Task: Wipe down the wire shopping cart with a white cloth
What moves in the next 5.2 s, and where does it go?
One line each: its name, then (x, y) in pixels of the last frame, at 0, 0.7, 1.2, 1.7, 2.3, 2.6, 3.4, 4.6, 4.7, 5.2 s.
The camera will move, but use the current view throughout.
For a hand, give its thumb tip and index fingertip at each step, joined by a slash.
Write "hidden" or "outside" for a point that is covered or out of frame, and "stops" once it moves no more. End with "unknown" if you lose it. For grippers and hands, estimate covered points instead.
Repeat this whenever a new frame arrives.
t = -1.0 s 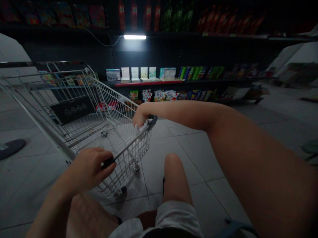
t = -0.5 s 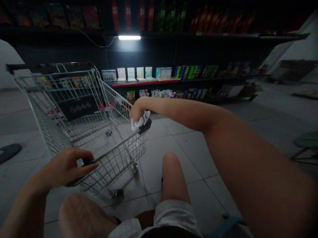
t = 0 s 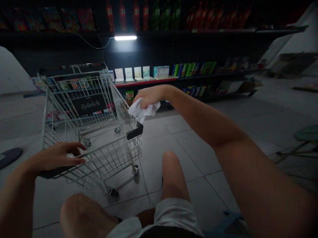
wire shopping cart: (89, 122) (98, 121) (99, 125) (99, 122) (97, 124) stops
white cloth: hidden (136, 145) (137, 158) (138, 152) (136, 161) (143, 157) (127, 111) (128, 166) stops
left hand: (89, 159)/(89, 152) (131, 140)/(126, 143) (128, 138)/(125, 143) (125, 140)/(122, 145) (124, 142)/(120, 148) (122, 145)/(120, 151) (136, 143)/(124, 146) (121, 153)/(109, 160) (120, 153)/(108, 161) (119, 154)/(106, 161)

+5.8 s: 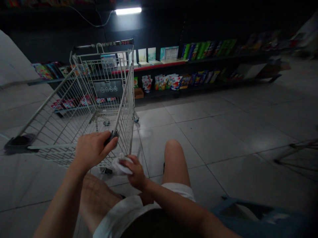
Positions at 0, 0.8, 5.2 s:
wire shopping cart: (90, 109) (92, 109) (73, 112)
white cloth: (121, 166) (121, 94) (106, 136)
left hand: (116, 139)/(106, 146) (114, 141)/(103, 148) (99, 147)/(92, 150)
right hand: (125, 172)/(119, 162) (126, 102)/(117, 98) (92, 126)/(101, 129)

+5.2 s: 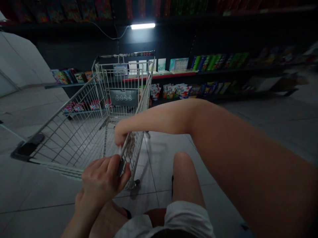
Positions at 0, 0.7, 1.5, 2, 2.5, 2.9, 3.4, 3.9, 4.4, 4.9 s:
wire shopping cart: (102, 122) (105, 120) (113, 124) (123, 124) (133, 124) (136, 124) (141, 123) (141, 121) (138, 120) (138, 122)
white cloth: (125, 147) (129, 139) (119, 131) (138, 121) (95, 141) (161, 101) (149, 135) (144, 143) (120, 161) (145, 138)
left hand: (125, 162)/(118, 165) (113, 171)/(109, 167) (93, 170)/(91, 169) (86, 161)/(82, 163) (85, 158)/(80, 160) (79, 156)/(77, 156) (137, 128)/(136, 127) (133, 128)/(132, 127) (130, 128)/(130, 126) (128, 128)/(128, 126)
right hand: (113, 135)/(122, 139) (104, 120)/(114, 126) (112, 118)/(121, 124) (126, 116)/(133, 116) (103, 144)/(94, 146) (160, 107)/(154, 104) (149, 138)/(146, 134) (139, 149)/(136, 146) (122, 163)/(120, 158) unknown

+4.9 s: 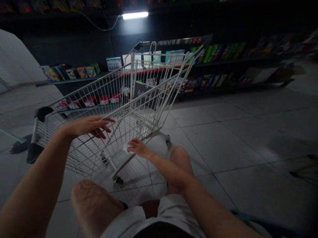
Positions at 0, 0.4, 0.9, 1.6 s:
white cloth: (135, 133) (155, 114) (146, 97) (147, 112)

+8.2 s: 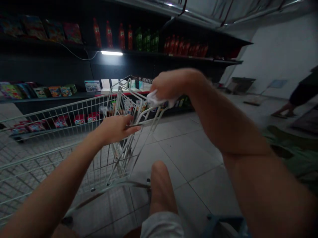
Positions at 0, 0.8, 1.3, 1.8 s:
wire shopping cart: (84, 142) (97, 137) (98, 136) (86, 139)
white cloth: (157, 100) (165, 103) (150, 108) (138, 97)
left hand: (137, 128)/(129, 124) (137, 127)/(130, 133) (135, 129)/(127, 132) (116, 132)/(104, 136)
right hand: (152, 93)/(152, 97) (159, 111)/(159, 112) (149, 112)/(146, 109) (141, 100)/(139, 99)

